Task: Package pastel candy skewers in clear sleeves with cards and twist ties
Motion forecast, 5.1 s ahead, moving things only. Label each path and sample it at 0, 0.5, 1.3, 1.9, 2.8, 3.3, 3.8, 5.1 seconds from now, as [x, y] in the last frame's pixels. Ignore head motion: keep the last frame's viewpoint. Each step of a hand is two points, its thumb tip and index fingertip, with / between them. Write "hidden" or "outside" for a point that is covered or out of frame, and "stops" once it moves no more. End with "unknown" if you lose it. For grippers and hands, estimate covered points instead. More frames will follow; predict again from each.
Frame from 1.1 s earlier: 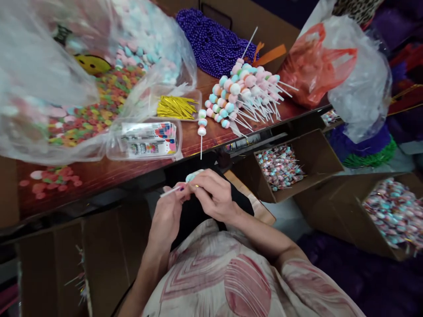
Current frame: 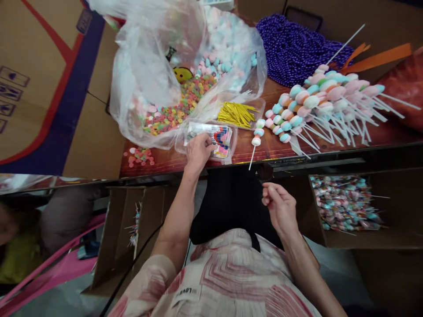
pastel candy skewer: [258, 135] [258, 135] [258, 135] [258, 135] [261, 161] [238, 177] [225, 179] [207, 174]
clear printed sleeve: [210, 138] [218, 161] [212, 179] [216, 178] [200, 168] stops
left hand: [214, 147]/[211, 147] [216, 154]/[216, 157] [210, 173]/[212, 180] [208, 170]/[209, 173] [190, 163]/[197, 169] [193, 163]/[197, 169] [193, 166]/[198, 170] [206, 171]/[212, 171]
right hand: [268, 187]/[265, 186] [229, 170]/[232, 164] [231, 175]/[238, 190] [235, 172]/[243, 189] [279, 175]/[277, 178] [262, 186]/[261, 190] [247, 190]/[247, 195] [224, 188]/[226, 195]

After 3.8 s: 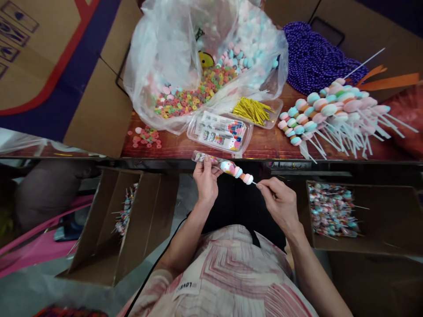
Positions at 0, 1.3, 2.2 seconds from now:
pastel candy skewer: [238, 173] [220, 165] [213, 157]
left hand: [209, 155]/[211, 160] [222, 162]/[224, 163] [225, 166]/[229, 167]
right hand: [260, 185]/[258, 190] [236, 181]/[236, 189] [231, 183]/[230, 191]

